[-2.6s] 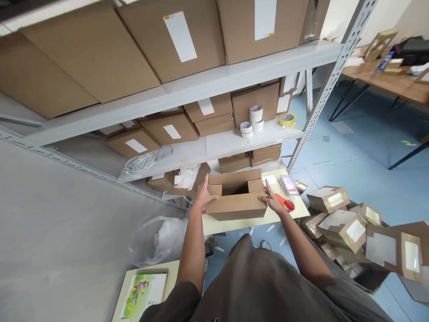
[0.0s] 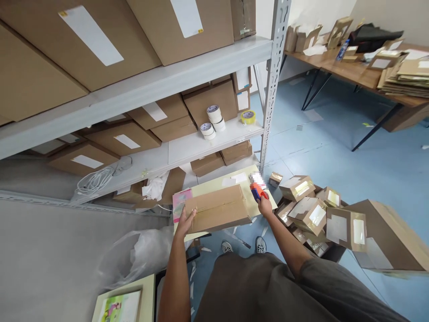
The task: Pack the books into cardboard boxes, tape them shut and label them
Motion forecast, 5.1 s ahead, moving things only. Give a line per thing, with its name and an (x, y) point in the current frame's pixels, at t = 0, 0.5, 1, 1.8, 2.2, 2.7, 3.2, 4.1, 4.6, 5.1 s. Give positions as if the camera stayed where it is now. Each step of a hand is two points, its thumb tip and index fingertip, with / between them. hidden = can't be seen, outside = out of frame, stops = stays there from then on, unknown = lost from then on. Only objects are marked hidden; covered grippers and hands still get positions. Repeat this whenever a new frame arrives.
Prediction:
brown cardboard box: (217, 209) (229, 207) (224, 208) (231, 209) (229, 212) stops
orange and blue tape dispenser: (258, 192) (261, 185) (262, 185) (258, 188) (233, 204) (234, 209) (233, 210) (219, 211) stops
left hand: (194, 209)/(190, 202) (205, 206)/(200, 197) (203, 206)/(195, 198) (214, 207)/(206, 200) (214, 205)/(205, 198) (211, 207)/(205, 205) (217, 204)/(219, 207) (200, 215)/(203, 217) unknown
right hand: (259, 199)/(259, 199) (262, 196)/(262, 198) (265, 196)/(266, 198) (263, 198)/(264, 200) (236, 210)/(240, 209) (236, 212)/(242, 211) (235, 215)/(241, 212) (221, 212)/(225, 210) stops

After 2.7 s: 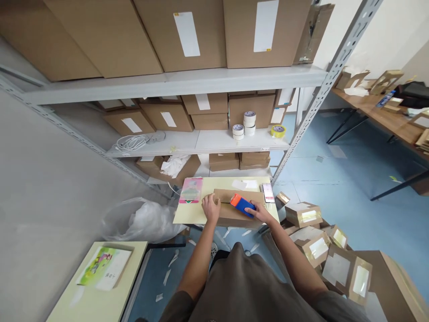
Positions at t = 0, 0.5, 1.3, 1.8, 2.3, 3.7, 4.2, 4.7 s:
orange and blue tape dispenser: (243, 206) (241, 207) (227, 203) (225, 203) (225, 203) (274, 206) (276, 197) (259, 197)
left hand: (220, 198)/(214, 194) (229, 196)/(229, 200) (208, 201)/(209, 204) unknown
right hand: (245, 209)/(249, 210) (243, 210)/(248, 211) (229, 205)/(233, 205) (228, 204)/(231, 203) (226, 205)/(231, 204) (273, 210)/(276, 209) (274, 206)/(273, 205) (266, 204)/(263, 204)

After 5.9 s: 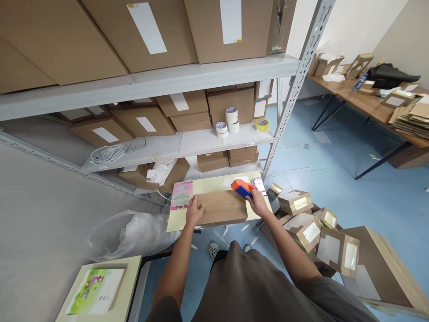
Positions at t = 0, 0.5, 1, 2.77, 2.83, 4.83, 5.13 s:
brown cardboard box: (221, 207) (220, 207) (206, 212) (202, 197) (201, 197) (206, 185) (206, 185)
orange and blue tape dispenser: (243, 189) (250, 191) (250, 190) (242, 209) (242, 209) (250, 178) (248, 173)
left hand: (204, 204)/(196, 195) (205, 206)/(197, 203) (187, 212)/(180, 210) (192, 201)/(188, 199) (191, 202)/(188, 198) (226, 202)/(228, 202) (212, 199)/(215, 198)
right hand: (247, 196)/(247, 194) (250, 199)/(252, 199) (250, 198)/(253, 201) (221, 198)/(224, 192) (222, 198)/(227, 192) (253, 175)/(251, 179) (254, 165)/(248, 174)

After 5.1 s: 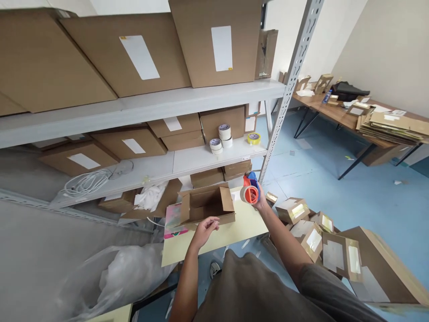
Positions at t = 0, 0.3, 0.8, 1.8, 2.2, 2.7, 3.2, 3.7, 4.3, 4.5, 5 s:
brown cardboard box: (207, 207) (207, 207) (208, 206) (212, 212) (212, 212) (212, 212) (212, 212) (212, 212) (212, 212) (212, 212) (211, 217)
orange and blue tape dispenser: (251, 190) (249, 192) (249, 201) (251, 224) stops
pink books in plastic wrap: (174, 221) (174, 221) (174, 221) (175, 219) (179, 220) (182, 220) (161, 228) (162, 208) (223, 190) (221, 191) (207, 198)
left hand: (217, 222)/(219, 220) (209, 220)/(211, 219) (186, 217)/(184, 215) (168, 226)/(172, 225) (169, 230)/(168, 226) (171, 229)/(172, 228) unknown
right hand: (255, 180)/(249, 189) (255, 182)/(253, 193) (250, 204)/(251, 206) (194, 247)/(191, 234) (181, 238)/(178, 226) (182, 235)/(184, 223) (163, 228)/(165, 223) (175, 212)/(175, 202) (231, 194)/(229, 185) (229, 195)/(226, 187) (218, 198)/(212, 194)

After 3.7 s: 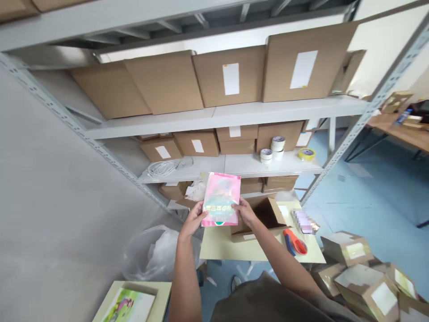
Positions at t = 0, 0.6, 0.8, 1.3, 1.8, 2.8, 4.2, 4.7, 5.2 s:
brown cardboard box: (259, 220) (259, 220) (259, 220) (255, 222) (253, 219) (253, 215) (245, 214) (253, 217) (253, 216)
pink books in plastic wrap: (221, 199) (282, 197) (278, 198) (259, 202) (248, 212) (254, 217) hidden hidden hidden
left hand: (209, 211)/(209, 203) (269, 208)/(265, 199) (267, 211)/(263, 203) (242, 224)/(245, 221) (231, 221)/(237, 221) (250, 236)/(244, 225) (250, 226)/(240, 206) (257, 229)/(250, 211) (255, 226)/(248, 210)
right hand: (232, 205)/(231, 197) (291, 203)/(286, 193) (287, 203)/(283, 194) (270, 203)/(264, 199) (259, 209)/(248, 204) (285, 214)/(280, 208) (269, 214)/(275, 205) (300, 228)/(301, 223) (291, 242)/(291, 239)

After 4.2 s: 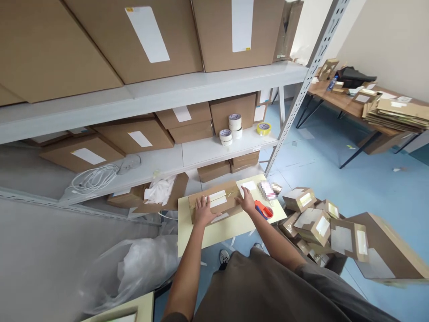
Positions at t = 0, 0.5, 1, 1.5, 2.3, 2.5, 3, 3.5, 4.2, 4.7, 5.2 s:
brown cardboard box: (215, 203) (225, 203) (226, 201) (226, 205) stops
orange and blue tape dispenser: (263, 210) (262, 208) (262, 208) (249, 187) (232, 200) (234, 201) (236, 203) (235, 202) (234, 194) (236, 193) (229, 200)
left hand: (221, 214)/(209, 198) (228, 214)/(219, 199) (226, 212)/(217, 198) (227, 214)/(219, 199) (216, 199)/(219, 196) (222, 199)/(225, 198) (229, 198)/(230, 201) (228, 198)/(229, 199) (220, 192)/(223, 193) unknown
right hand: (238, 197)/(241, 187) (266, 200)/(266, 195) (260, 213)/(260, 210) (251, 195)/(251, 190) (232, 207)/(233, 204) (234, 209)/(235, 205) (237, 212)/(238, 208) (236, 210)/(237, 206) (233, 193)/(238, 197) (234, 192)/(245, 194) (225, 200)/(236, 199)

